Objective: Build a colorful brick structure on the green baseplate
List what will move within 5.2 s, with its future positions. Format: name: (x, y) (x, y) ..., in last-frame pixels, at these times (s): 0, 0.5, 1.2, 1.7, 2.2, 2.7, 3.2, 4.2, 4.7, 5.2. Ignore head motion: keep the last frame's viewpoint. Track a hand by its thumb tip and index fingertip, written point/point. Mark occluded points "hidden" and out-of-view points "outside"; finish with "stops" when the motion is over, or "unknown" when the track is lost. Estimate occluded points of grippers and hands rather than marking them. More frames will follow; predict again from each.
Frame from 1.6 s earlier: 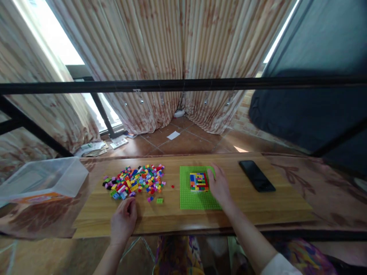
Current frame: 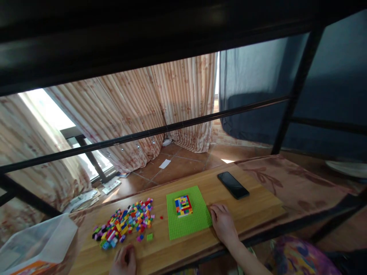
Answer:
orange brick: hidden hidden hidden hidden hidden hidden (122, 222) (171, 201) (175, 196) (177, 197)
left hand: (130, 249)/(133, 248) (133, 250)/(134, 249) (133, 248)/(136, 246) (129, 253)/(132, 246) (112, 241)/(110, 228) (135, 241)/(132, 227) (124, 223)/(123, 214) (168, 197)/(170, 196) (174, 194)/(175, 195) (171, 199)/(173, 196)
right hand: (213, 210)/(208, 210) (215, 219)/(212, 213) (215, 211)/(215, 209) (217, 208)/(215, 206) unknown

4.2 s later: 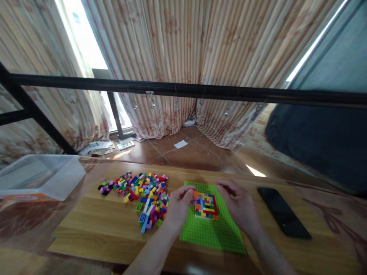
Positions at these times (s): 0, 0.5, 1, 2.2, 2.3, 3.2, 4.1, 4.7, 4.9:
left hand: (194, 190)/(196, 189) (200, 187)/(200, 188) (191, 189)/(193, 187) (198, 192)/(198, 188) (197, 193)/(198, 188) (166, 180)/(169, 173) (200, 190)/(202, 192) (204, 194)/(206, 198) (204, 195)/(206, 200)
right hand: (219, 189)/(214, 185) (200, 192)/(195, 188) (203, 193)/(199, 189) (202, 196)/(199, 189) (202, 196)/(199, 189) (203, 195)/(201, 191) (202, 193)/(198, 188) (204, 191)/(201, 191) (203, 192)/(201, 191)

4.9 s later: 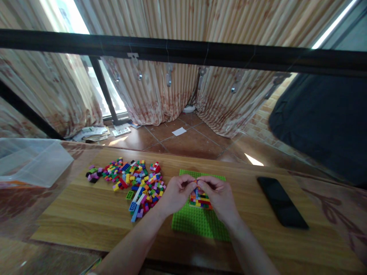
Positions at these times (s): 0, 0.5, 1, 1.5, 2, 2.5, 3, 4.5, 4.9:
small magenta brick: hidden hidden hidden hidden hidden (182, 182) (171, 194) hidden hidden
left hand: (199, 185)/(200, 190) (184, 178)/(186, 183) (174, 177)/(178, 178) (176, 176)/(180, 176) (194, 186)/(191, 184) (182, 185)/(184, 187) (167, 188)/(173, 192) (187, 180)/(187, 180) (189, 181)/(189, 182)
right hand: (198, 182)/(196, 181) (206, 179)/(203, 177) (181, 197)/(176, 198) (182, 193)/(177, 195) (191, 183)/(190, 184) (189, 186)/(189, 188) (174, 201)/(175, 204) (192, 181)/(189, 180) (189, 183)/(188, 185)

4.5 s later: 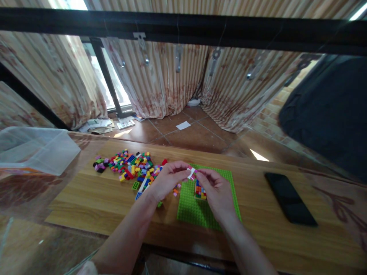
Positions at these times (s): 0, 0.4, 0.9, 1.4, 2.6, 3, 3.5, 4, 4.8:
red brick: hidden (192, 171) (194, 173) hidden (199, 180) (201, 187) hidden hidden (208, 177)
small magenta brick: hidden hidden (211, 176) hidden (204, 186) hidden hidden hidden hidden
left hand: (194, 173)/(193, 172) (196, 174)/(195, 175) (190, 170)/(193, 166) (194, 179)/(197, 172) (194, 177)/(196, 170) (191, 177)/(197, 178) (191, 178)/(199, 176) (193, 178)/(197, 174) (196, 177)/(193, 184)
right hand: (198, 174)/(195, 173) (196, 175)/(194, 177) (215, 171)/(210, 174) (197, 173)/(195, 182) (203, 174)/(197, 178) (197, 172)/(195, 184) (195, 174)/(196, 184) (196, 174)/(194, 179) (198, 175)/(195, 171)

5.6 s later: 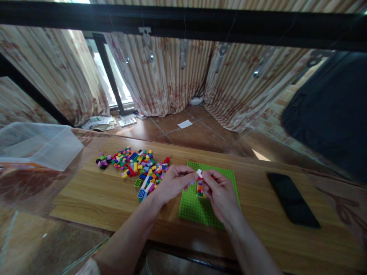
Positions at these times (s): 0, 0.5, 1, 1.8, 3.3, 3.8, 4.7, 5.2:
white brick: (200, 173) (197, 167) (199, 170) (198, 169) (187, 164) (195, 174) (186, 174) (186, 174)
red brick: (210, 177) (209, 177) hidden hidden (198, 186) (207, 184) hidden hidden
left hand: (201, 176)/(198, 183) (197, 171)/(195, 177) (201, 175)/(196, 182) (200, 175)/(197, 179) (188, 167)/(188, 170) (195, 178)/(194, 174) (202, 178)/(199, 180) (201, 179)/(198, 183)
right hand: (203, 171)/(202, 179) (211, 172)/(206, 174) (201, 173)/(200, 179) (200, 173)/(200, 175) (195, 176)/(192, 174) (204, 171)/(201, 172) (200, 172)/(199, 179) (200, 171)/(198, 180)

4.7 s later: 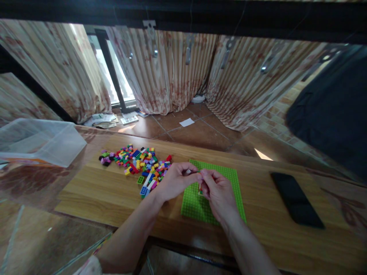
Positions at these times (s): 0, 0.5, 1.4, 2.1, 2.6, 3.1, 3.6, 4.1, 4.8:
white brick: (189, 172) (189, 172) (190, 172) hidden hidden hidden hidden (166, 201) (167, 200)
red brick: hidden hidden hidden (197, 190) (188, 195) hidden hidden hidden (175, 194)
left hand: (204, 177)/(201, 178) (204, 177)/(201, 181) (205, 176)/(203, 181) (196, 191)/(200, 192) (199, 176)/(205, 179) (152, 149)/(155, 150) (132, 148)/(136, 147) (133, 163)/(136, 160) (137, 164)/(144, 156)
right hand: (203, 170)/(202, 178) (203, 169)/(201, 178) (204, 169)/(204, 177) (194, 175)/(192, 179) (189, 179)/(186, 182) (171, 194)/(166, 193) (167, 197)/(163, 189) (166, 201)/(163, 196) (179, 191)/(176, 187)

